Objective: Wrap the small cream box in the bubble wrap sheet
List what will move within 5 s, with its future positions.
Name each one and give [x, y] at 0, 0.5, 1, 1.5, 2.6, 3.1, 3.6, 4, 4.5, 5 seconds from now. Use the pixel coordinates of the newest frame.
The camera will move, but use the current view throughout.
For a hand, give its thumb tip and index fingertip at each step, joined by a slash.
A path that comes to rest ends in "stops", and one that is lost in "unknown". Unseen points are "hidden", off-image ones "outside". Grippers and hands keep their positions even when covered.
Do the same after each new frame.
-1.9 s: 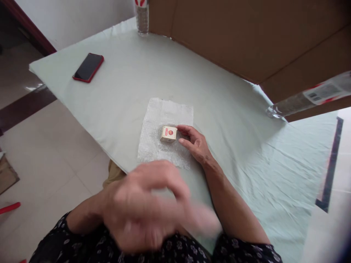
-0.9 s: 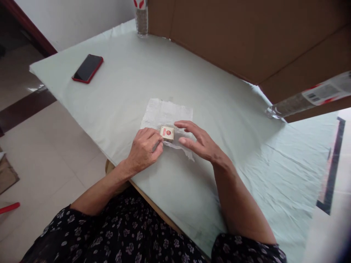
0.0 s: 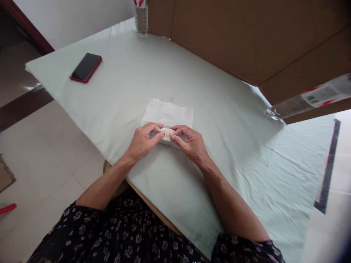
small cream box with red logo: [167, 135] [166, 138] [166, 140] [163, 143] hidden hidden hidden hidden hidden [169, 141]
bubble wrap sheet: [168, 124] [167, 127] [167, 130] [167, 128] [164, 126] [165, 127] [167, 124] [171, 124] [173, 125] [176, 132]
left hand: [164, 133]/[162, 135] [163, 134]/[161, 138] [163, 135]/[160, 137] [162, 135]/[159, 135] [141, 134]/[135, 135] [144, 134]/[140, 132] [153, 133]/[153, 133] [158, 131]/[155, 132] [162, 138]/[167, 137] [166, 138]/[168, 139]
right hand: [171, 135]/[174, 139] [171, 136]/[174, 139] [178, 133]/[181, 135] [167, 143]/[162, 142] [164, 140]/[161, 139] [164, 140]/[161, 141] [168, 140]/[162, 141] [164, 143]/[163, 138] [171, 144]/[164, 145] [188, 145]/[192, 137]

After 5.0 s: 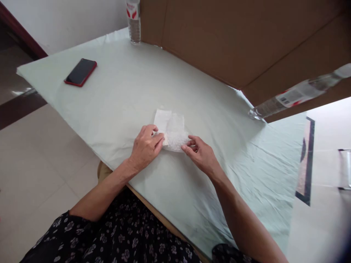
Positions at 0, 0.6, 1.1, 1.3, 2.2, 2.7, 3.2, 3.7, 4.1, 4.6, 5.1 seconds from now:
bubble wrap sheet: [170, 132] [170, 132] [169, 131] [168, 132] [162, 130] [162, 129] [162, 127] [162, 126] [163, 126] [164, 128] [164, 135]
left hand: [161, 137]/[163, 139] [164, 140]/[166, 138] [164, 140]/[165, 139] [163, 140]/[164, 140] [159, 143]/[163, 128] [160, 140]/[162, 137] [161, 140]/[169, 133] [161, 140]/[169, 135] [161, 139]/[169, 134] [160, 139]/[166, 135] [159, 139]/[159, 129]
right hand: [182, 144]/[185, 136] [178, 139]/[185, 131] [171, 137]/[182, 122] [170, 136]/[182, 121] [165, 146]/[166, 125] [169, 145]/[166, 125] [171, 133]/[166, 120] [172, 127]/[171, 119] [162, 118]/[167, 117] [161, 117]/[163, 119] [163, 125]/[166, 129]

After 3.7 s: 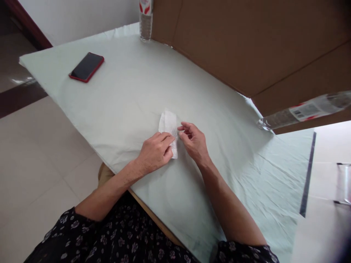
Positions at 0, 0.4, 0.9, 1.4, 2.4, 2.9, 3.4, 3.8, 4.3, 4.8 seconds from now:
bubble wrap sheet: [169, 131] [169, 131] [170, 133] [170, 141] [166, 151] [167, 147] [169, 144] [168, 140] stops
left hand: [166, 145]/[175, 141] [167, 145]/[175, 140] [166, 145]/[172, 141] [165, 144]/[165, 134] [159, 154]/[165, 144] [163, 147]/[164, 141] [167, 136]/[163, 135] [169, 146]/[165, 123] stops
right hand: [179, 133]/[178, 123] [169, 122]/[173, 121] [169, 122]/[170, 124] [172, 131]/[173, 136] [168, 155]/[161, 148] [169, 149]/[163, 142] [168, 149]/[169, 131] [170, 145]/[171, 130] [169, 144]/[173, 128] [175, 128]/[172, 123]

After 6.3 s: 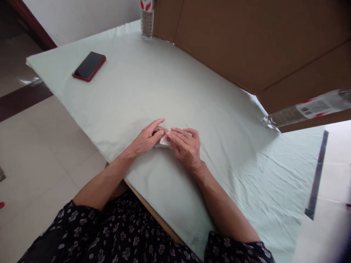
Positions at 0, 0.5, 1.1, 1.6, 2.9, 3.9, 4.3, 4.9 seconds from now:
small cream box with red logo: [164, 140] [164, 139] [164, 139] [166, 138] [167, 139] [165, 138] [167, 135] [173, 149]
bubble wrap sheet: [164, 140] [164, 139] [164, 139] [166, 140] [167, 140] [165, 139] [166, 134] [174, 140]
left hand: [164, 131]/[166, 120] [163, 132]/[165, 121] [163, 132]/[165, 122] [156, 126]/[157, 119] [160, 133]/[163, 124] [162, 135]/[164, 126] [164, 138]/[166, 123] [162, 143]/[169, 125]
right hand: [172, 137]/[164, 136] [170, 144]/[161, 140] [171, 144]/[165, 134] [188, 133]/[189, 123] [165, 146]/[170, 128] [169, 134]/[167, 135] [173, 125]/[169, 129] [187, 108]/[184, 116]

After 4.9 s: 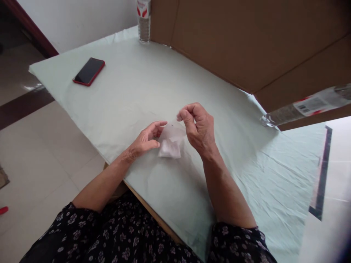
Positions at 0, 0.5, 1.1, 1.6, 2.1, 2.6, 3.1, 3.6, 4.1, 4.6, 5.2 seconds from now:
small cream box with red logo: [170, 149] [169, 147] [169, 147] [169, 147] [169, 147] [169, 147] [169, 147] [215, 146] [217, 147] stops
bubble wrap sheet: [172, 140] [171, 141] [175, 134] [170, 135] [168, 133] [166, 132] [166, 144] [166, 144] [165, 144] [167, 136] [167, 134]
left hand: [161, 144]/[167, 126] [163, 142]/[170, 130] [157, 132]/[161, 122] [163, 134]/[159, 127] [154, 129]/[155, 121] [148, 123]/[149, 111] [152, 158]/[154, 137] [154, 159]/[155, 144] [139, 144]/[137, 133] [144, 137]/[147, 130] [153, 157]/[156, 136]
right hand: [183, 109]/[181, 117] [198, 102]/[193, 105] [194, 124]/[197, 133] [171, 125]/[168, 137] [174, 128]/[169, 131] [177, 153]/[170, 150] [172, 153]/[171, 140] [213, 146]/[221, 136] [186, 155]/[188, 141] [188, 144]/[187, 131] [189, 146]/[187, 133]

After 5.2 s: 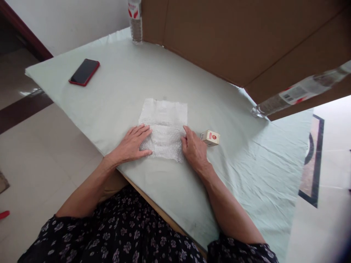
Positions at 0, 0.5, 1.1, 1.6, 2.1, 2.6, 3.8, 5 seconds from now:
small cream box with red logo: [210, 138] [210, 138] [176, 127] [162, 132] [162, 133] [161, 133] [162, 132] [161, 136]
bubble wrap sheet: [163, 129] [163, 129] [163, 129] [163, 129] [163, 129] [163, 129] [162, 121] [162, 127]
left hand: [150, 151]/[152, 131] [152, 143]/[155, 134] [154, 145]/[155, 127] [154, 146]/[154, 124] [149, 142]/[151, 123] [147, 157]/[156, 150] [157, 132]/[156, 133] [159, 132]/[157, 133]
right hand: [184, 139]/[182, 127] [207, 140]/[213, 123] [174, 135]/[176, 119] [162, 139]/[159, 126] [161, 140]/[159, 125] [164, 142]/[163, 123] [167, 133]/[169, 135] [177, 128]/[178, 130]

